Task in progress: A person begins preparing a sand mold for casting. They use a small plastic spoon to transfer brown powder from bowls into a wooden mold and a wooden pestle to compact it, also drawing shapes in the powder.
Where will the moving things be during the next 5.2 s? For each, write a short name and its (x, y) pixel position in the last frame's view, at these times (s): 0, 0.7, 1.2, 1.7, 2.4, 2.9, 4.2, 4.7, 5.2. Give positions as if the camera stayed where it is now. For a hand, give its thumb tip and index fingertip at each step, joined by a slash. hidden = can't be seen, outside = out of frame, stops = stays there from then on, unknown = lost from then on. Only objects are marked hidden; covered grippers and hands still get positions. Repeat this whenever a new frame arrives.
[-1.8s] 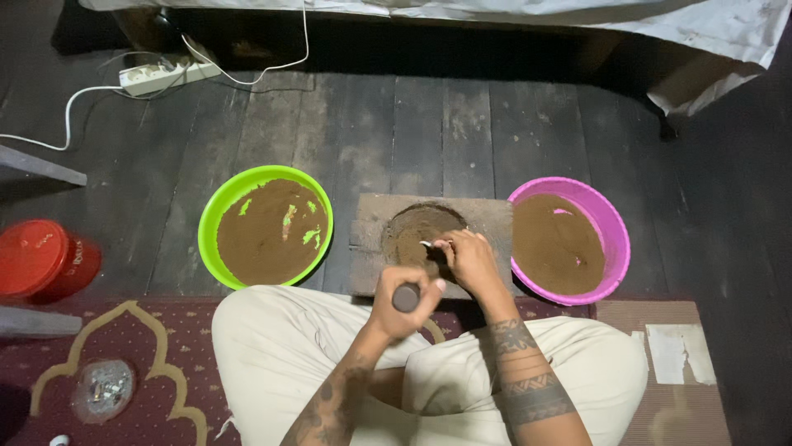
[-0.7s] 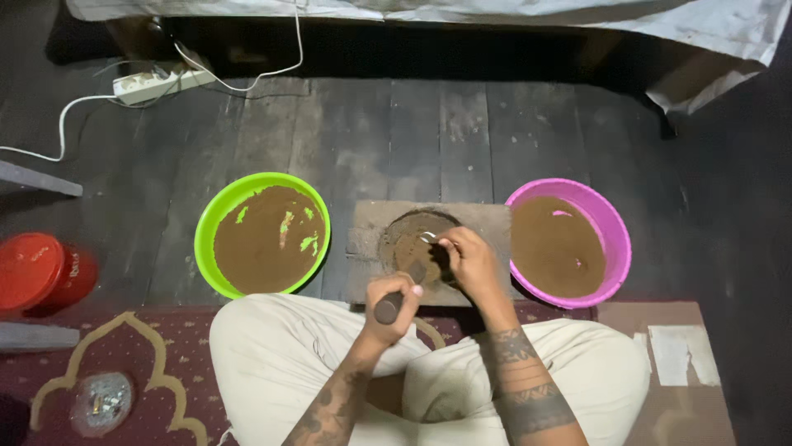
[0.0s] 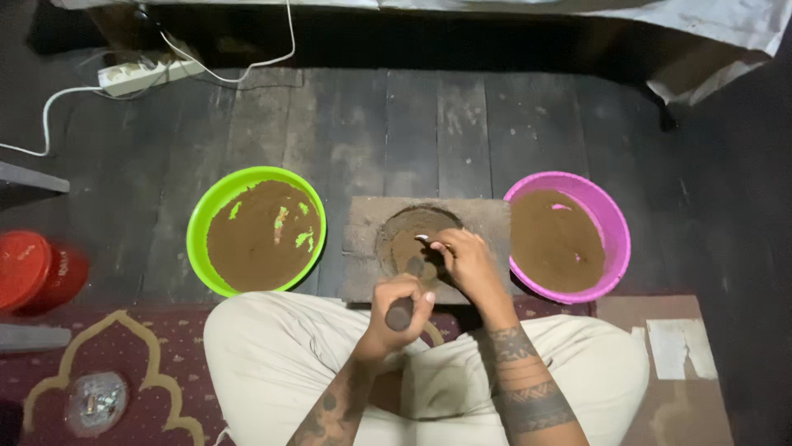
dark wooden pestle: (402, 306) (395, 302) (430, 314) (409, 308) (400, 302) (409, 318) (410, 313) stops
left hand: (434, 288)/(412, 316) (424, 287)/(407, 314) (458, 306)/(436, 317) (446, 301)/(419, 318) (435, 292)/(411, 315) (452, 312)/(423, 329) (444, 299)/(421, 317) (446, 303)/(422, 323) (444, 296)/(422, 316)

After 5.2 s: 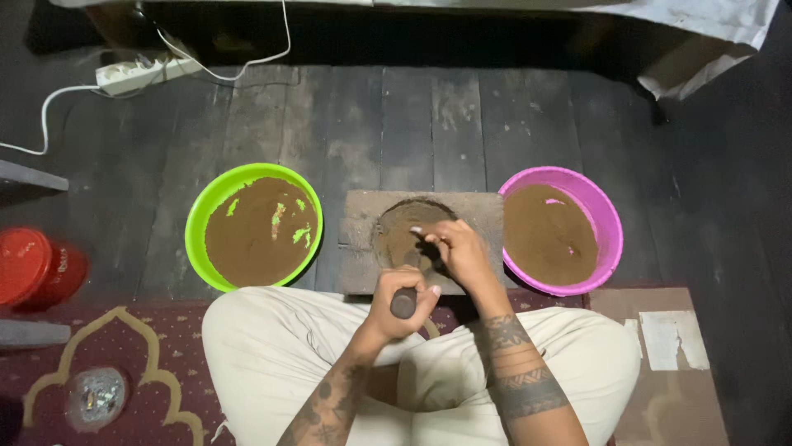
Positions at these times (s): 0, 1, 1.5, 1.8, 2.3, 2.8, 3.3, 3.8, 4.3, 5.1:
dark wooden pestle: (405, 300) (388, 283) (388, 283) (389, 283) (381, 294) (377, 293) (388, 290) (394, 288) (389, 306) (401, 296)
left hand: (436, 285)/(414, 305) (317, 300)/(395, 220) (278, 324)/(364, 226) (386, 304)/(406, 291) (420, 278)/(402, 306) (412, 275)/(395, 300) (420, 274)/(404, 293) (425, 274)/(406, 298) (432, 288)/(405, 314) (435, 287)/(413, 304)

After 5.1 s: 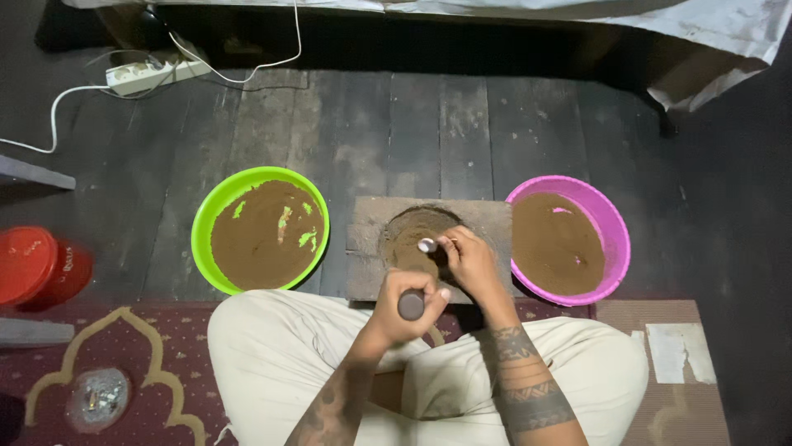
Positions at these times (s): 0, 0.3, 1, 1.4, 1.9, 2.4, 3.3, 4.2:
dark wooden pestle: (412, 302) (404, 303) (391, 297) (415, 305) (382, 309) (391, 300) stops
small shiny spoon: (431, 244) (426, 245) (427, 245) (430, 231) (435, 242) (431, 249) (435, 220) (433, 245)
left hand: (446, 294)/(423, 311) (436, 286)/(417, 308) (422, 279)/(406, 306) (447, 297)/(426, 315) (419, 284)/(397, 315) (426, 280)/(408, 310) stops

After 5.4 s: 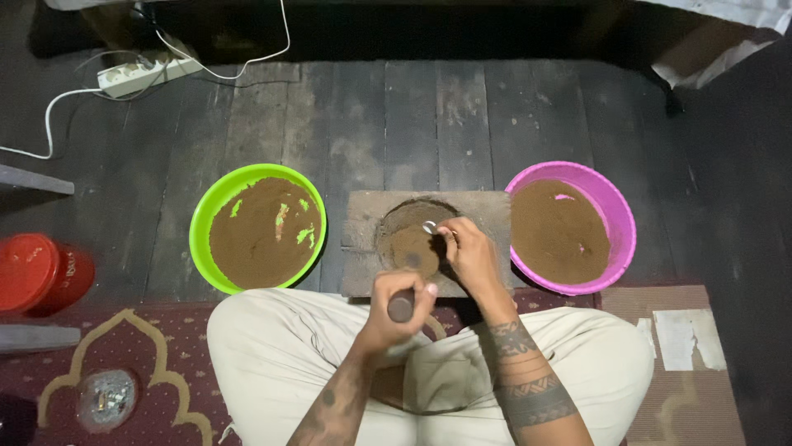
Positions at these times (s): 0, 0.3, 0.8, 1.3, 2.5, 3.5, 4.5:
dark wooden pestle: (402, 304) (396, 300) (386, 296) (401, 300) (393, 309) (381, 288) (401, 311)
left hand: (433, 284)/(416, 318) (430, 283)/(410, 309) (412, 269)/(402, 301) (432, 284)/(416, 312) (427, 286)/(409, 316) (408, 273)/(393, 300) (441, 290)/(417, 317)

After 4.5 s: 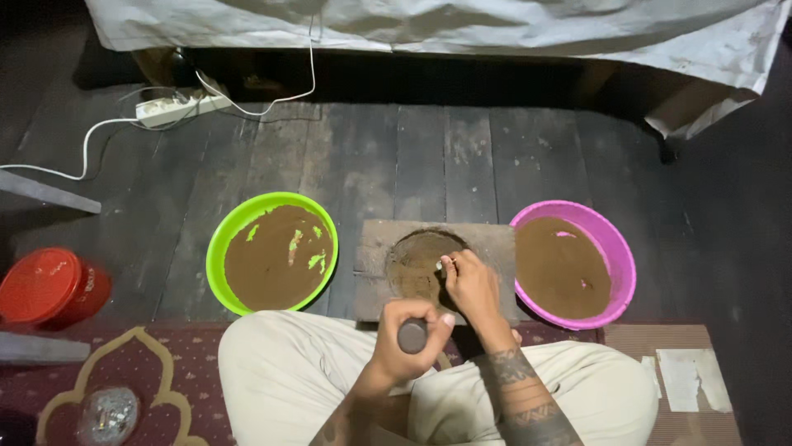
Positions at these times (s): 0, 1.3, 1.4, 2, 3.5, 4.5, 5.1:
dark wooden pestle: (413, 333) (403, 345) (411, 325) (409, 329) (408, 325) stops
left hand: (452, 314)/(428, 340) (446, 321)/(420, 346) (444, 311)/(422, 334) (445, 312)/(423, 334) (444, 311)/(422, 335) (435, 303)/(417, 333) (436, 307)/(417, 330)

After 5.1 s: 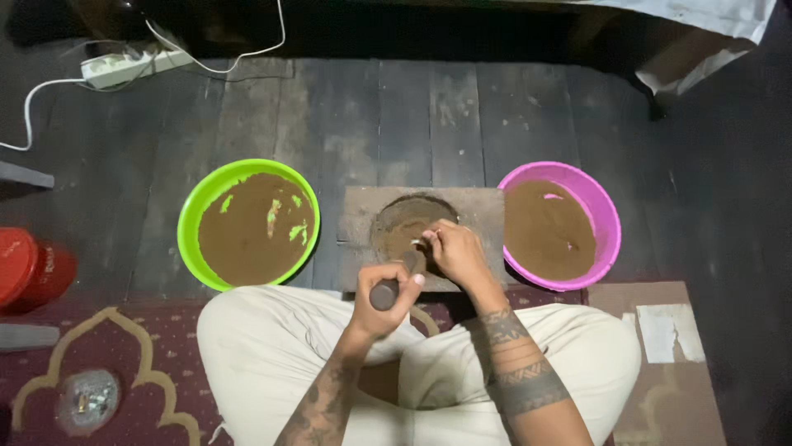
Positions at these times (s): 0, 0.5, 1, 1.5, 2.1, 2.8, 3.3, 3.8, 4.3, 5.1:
dark wooden pestle: (389, 290) (402, 293) (392, 299) (398, 297) (397, 298) (394, 294) (406, 298) (403, 293) (409, 302) (393, 295)
small shiny spoon: (420, 242) (416, 232) (423, 223) (419, 235) (418, 228) (416, 239) (419, 231) (420, 231) (419, 231) (426, 229)
left hand: (422, 276)/(402, 299) (433, 280)/(413, 301) (425, 274)/(406, 298) (439, 285)/(414, 307) (432, 279)/(411, 302) (433, 279)/(410, 301) (440, 289)/(416, 305) (435, 282)/(416, 299) (443, 285)/(420, 302) (424, 274)/(403, 300)

